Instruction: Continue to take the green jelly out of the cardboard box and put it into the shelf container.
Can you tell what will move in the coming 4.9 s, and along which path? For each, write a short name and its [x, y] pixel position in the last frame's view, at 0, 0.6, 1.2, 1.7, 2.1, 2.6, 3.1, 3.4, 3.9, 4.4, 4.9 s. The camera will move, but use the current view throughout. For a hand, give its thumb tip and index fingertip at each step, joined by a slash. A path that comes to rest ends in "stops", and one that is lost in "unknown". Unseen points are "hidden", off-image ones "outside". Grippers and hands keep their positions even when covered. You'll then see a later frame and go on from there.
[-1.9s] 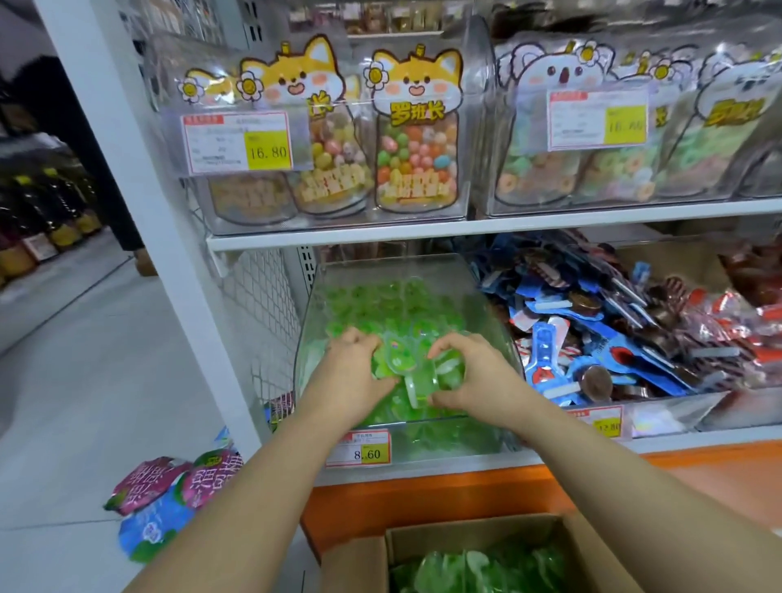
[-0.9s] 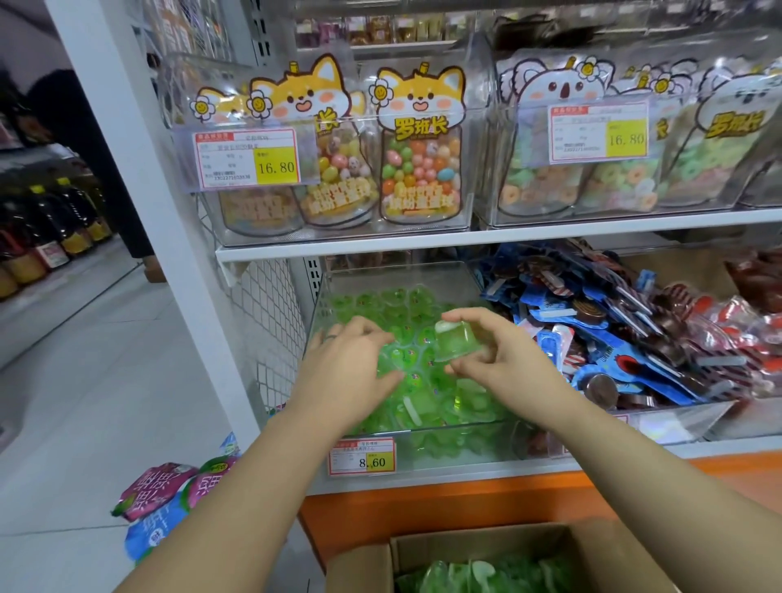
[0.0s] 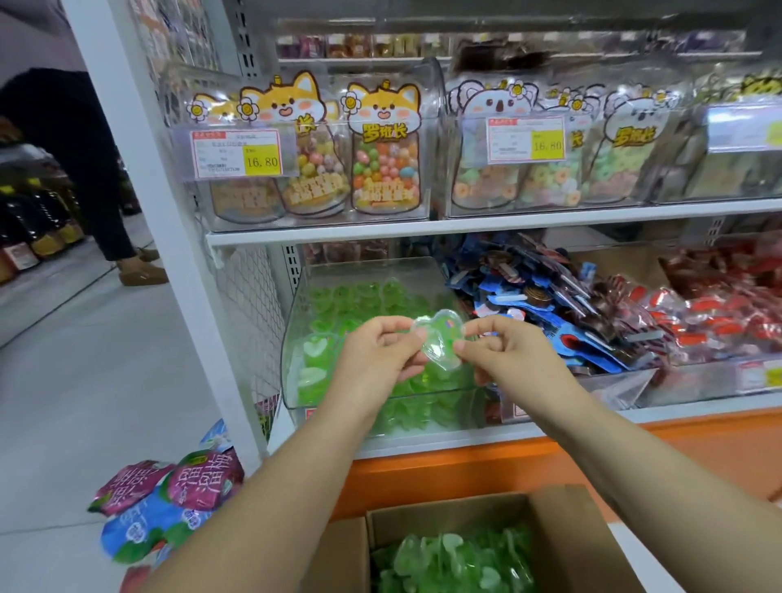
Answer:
green heart-shaped jelly cup: [441, 339] [406, 274] [416, 284] [416, 290] [418, 292] [418, 292] hidden hidden hidden hidden hidden
green heart-shaped jelly cup: hidden [438, 360] [438, 360] [438, 360] [438, 360] [438, 360] [438, 360] [438, 360] [446, 322] [431, 310] [415, 295]
left hand: [423, 329]/[418, 322] [403, 279]/[393, 269] [407, 281]/[400, 265] [406, 279]/[412, 262] [406, 298]/[415, 275] [413, 293]/[414, 272] [408, 301]/[425, 273] [397, 305]/[414, 285] [403, 327]/[418, 297] [418, 306]/[414, 298] [406, 297]/[402, 283]
right hand: [452, 342]/[456, 336] [459, 311]/[455, 303] [461, 316]/[456, 316] [461, 317]/[457, 318] [463, 313]/[456, 314] [462, 309]/[454, 310] [463, 316]/[456, 314] [435, 341]/[434, 320] [432, 312]/[439, 302] [443, 303]/[445, 304] [466, 313]/[461, 314]

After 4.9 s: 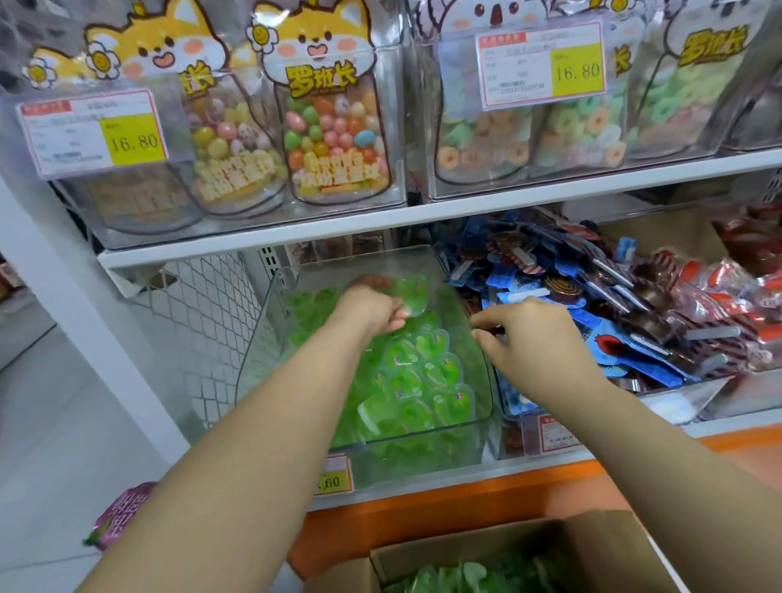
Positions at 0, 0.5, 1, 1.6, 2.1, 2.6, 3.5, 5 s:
green heart-shaped jelly cup: [409, 297] [424, 305] [426, 303] hidden hidden hidden hidden hidden
green heart-shaped jelly cup: [378, 415] [378, 415] [378, 415] [378, 415] [395, 361] [398, 342] [391, 321] hidden
green heart-shaped jelly cup: hidden hidden hidden hidden hidden hidden [348, 388] [372, 385]
left hand: [399, 300]/[394, 283] [411, 309]/[400, 302] [411, 303]/[409, 307] [367, 379]/[375, 366] [386, 371]/[387, 340] [383, 331]/[387, 304] [373, 310]/[371, 315] [361, 356]/[334, 373]
right hand: [472, 322]/[467, 321] [475, 323]/[464, 319] [473, 322]/[463, 314] [379, 403]/[375, 356] [397, 364]/[402, 332] [413, 352]/[397, 315] [472, 325]/[457, 313] [372, 387]/[361, 371]

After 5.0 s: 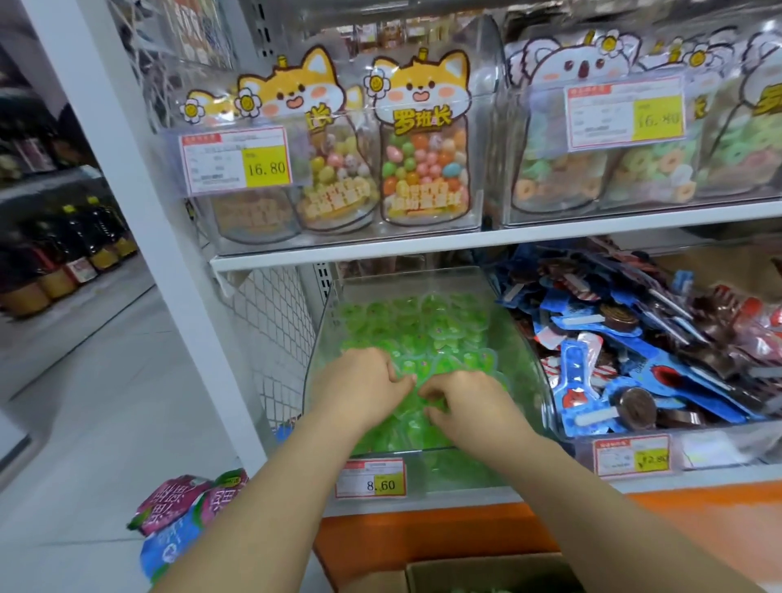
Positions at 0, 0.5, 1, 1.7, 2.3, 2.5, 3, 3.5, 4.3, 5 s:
green heart-shaped jelly cup: [418, 399] [418, 366] [399, 330] [405, 331] [413, 331] hidden hidden hidden hidden hidden
green heart-shaped jelly cup: hidden hidden hidden hidden hidden hidden [350, 379] [383, 336] [364, 344] [406, 371]
left hand: [416, 368]/[389, 382] [403, 340]/[407, 347] [389, 328]/[377, 318] [392, 332]/[386, 328] [395, 326]/[384, 311] [347, 337]/[359, 321] [305, 360]/[328, 340] [333, 343]/[344, 316] [348, 340]/[348, 328] [391, 349]/[388, 342]
right hand: [424, 399]/[413, 383] [423, 356]/[430, 353] [491, 353]/[487, 334] [482, 358]/[480, 341] [475, 358]/[472, 344] [421, 380]/[413, 363] [357, 386]/[333, 351] [381, 344]/[381, 323] [453, 367]/[441, 356] [425, 365]/[426, 370]

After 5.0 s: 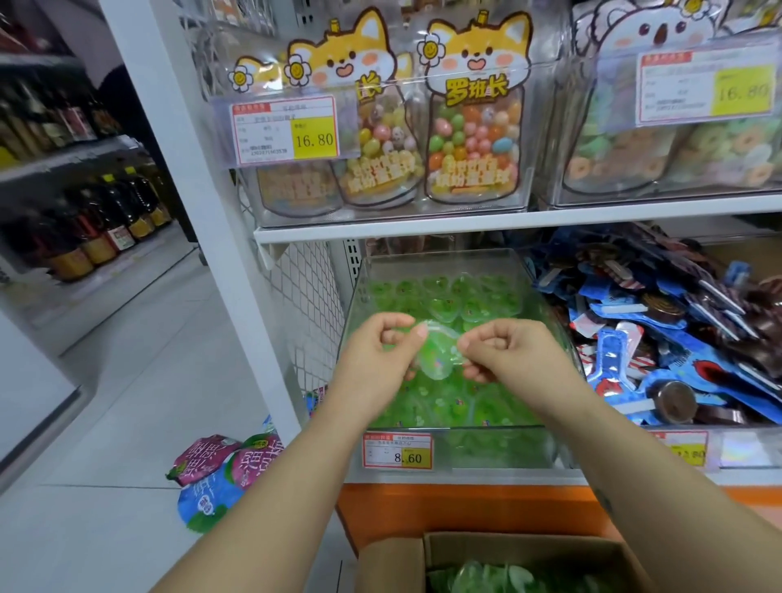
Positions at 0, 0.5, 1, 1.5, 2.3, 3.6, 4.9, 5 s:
green heart-shaped jelly cup: [437, 350] [407, 317] [412, 317] [411, 315] hidden hidden hidden hidden
green heart-shaped jelly cup: hidden hidden hidden hidden [405, 342] [376, 301] hidden hidden
left hand: [424, 327]/[421, 320] [384, 309]/[391, 298] [392, 309]/[395, 301] [396, 309]/[387, 302] [343, 348]/[377, 308] [345, 322]/[351, 308] [372, 314]/[381, 314] [374, 318]/[382, 313]
right hand: [457, 345]/[458, 350] [496, 348]/[500, 321] [497, 357]/[503, 331] [493, 362]/[497, 337] [383, 337]/[390, 330] [393, 292]/[391, 304] [416, 320]/[414, 319] [420, 322]/[416, 320]

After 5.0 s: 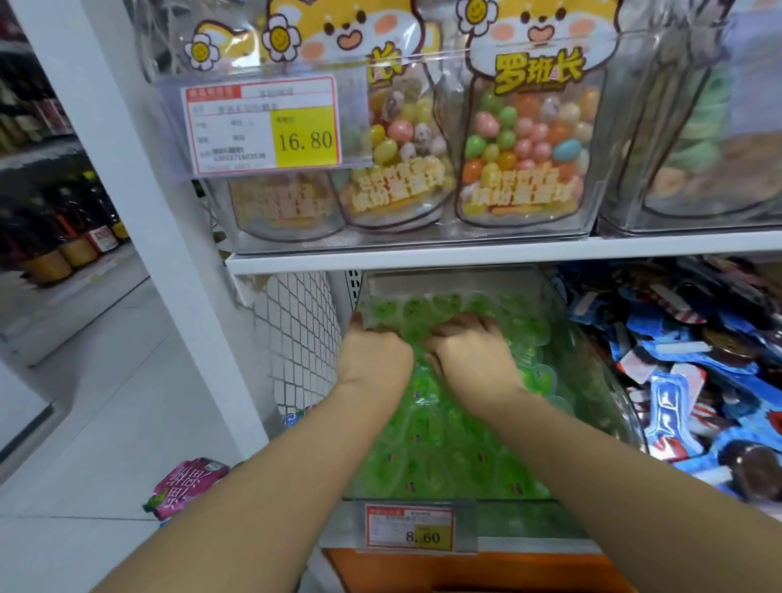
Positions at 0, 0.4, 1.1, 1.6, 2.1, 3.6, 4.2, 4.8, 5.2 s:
handful of green jelly cups: hidden hidden hidden hidden outside outside [591, 584] [485, 415] [481, 438]
green heart-shaped jelly cup: hidden hidden hidden hidden hidden outside outside [546, 440] [528, 471]
left hand: [378, 350]/[386, 342] [388, 358]/[391, 311] outside outside outside outside outside/[595, 590] [471, 452]/[454, 377] [480, 471]/[477, 393]
right hand: [431, 353]/[426, 349] [423, 347]/[417, 333] outside outside outside outside outside [519, 471]/[514, 429] [505, 498]/[496, 447]

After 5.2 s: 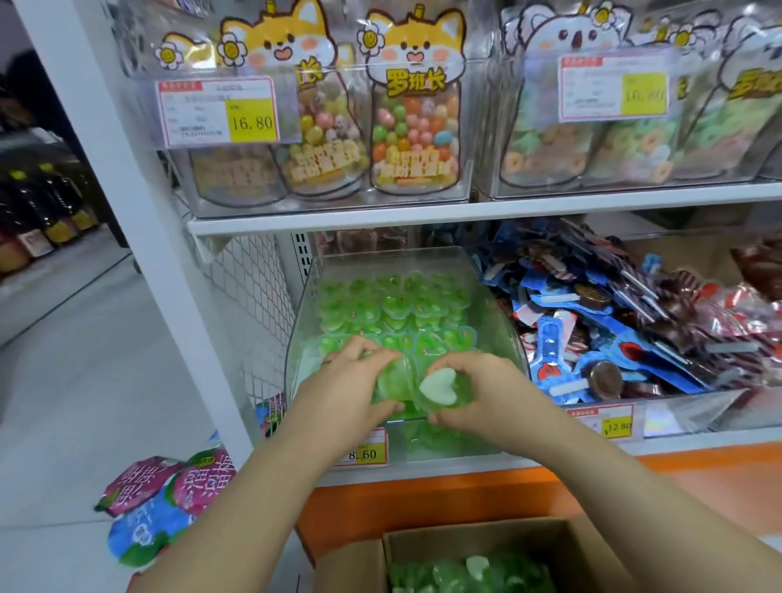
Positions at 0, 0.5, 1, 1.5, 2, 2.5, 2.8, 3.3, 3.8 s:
handful of green jelly cups: [415, 384] [434, 384] [410, 386] [381, 396] stops
green heart-shaped jelly cup: [441, 388] [469, 383] [469, 358] [420, 343] [299, 319] [328, 329] [331, 339] stops
green heart-shaped jelly cup: hidden hidden hidden hidden [406, 392] [406, 392] [406, 392] [406, 392] [404, 364]
left hand: [408, 397]/[406, 339] [425, 398]/[423, 341] [398, 394]/[396, 338] [377, 395]/[377, 351] [297, 325]/[293, 296] [291, 337]/[299, 304] [290, 336]/[305, 309] [291, 335]/[307, 312] [289, 341]/[306, 318]
right hand: [425, 413]/[420, 376] [447, 403]/[445, 364] [441, 376]/[456, 347] [401, 357]/[418, 328] [321, 320]/[318, 314] [353, 328]/[345, 333] [346, 334]/[347, 339] [348, 331]/[353, 337] [391, 376]/[377, 338]

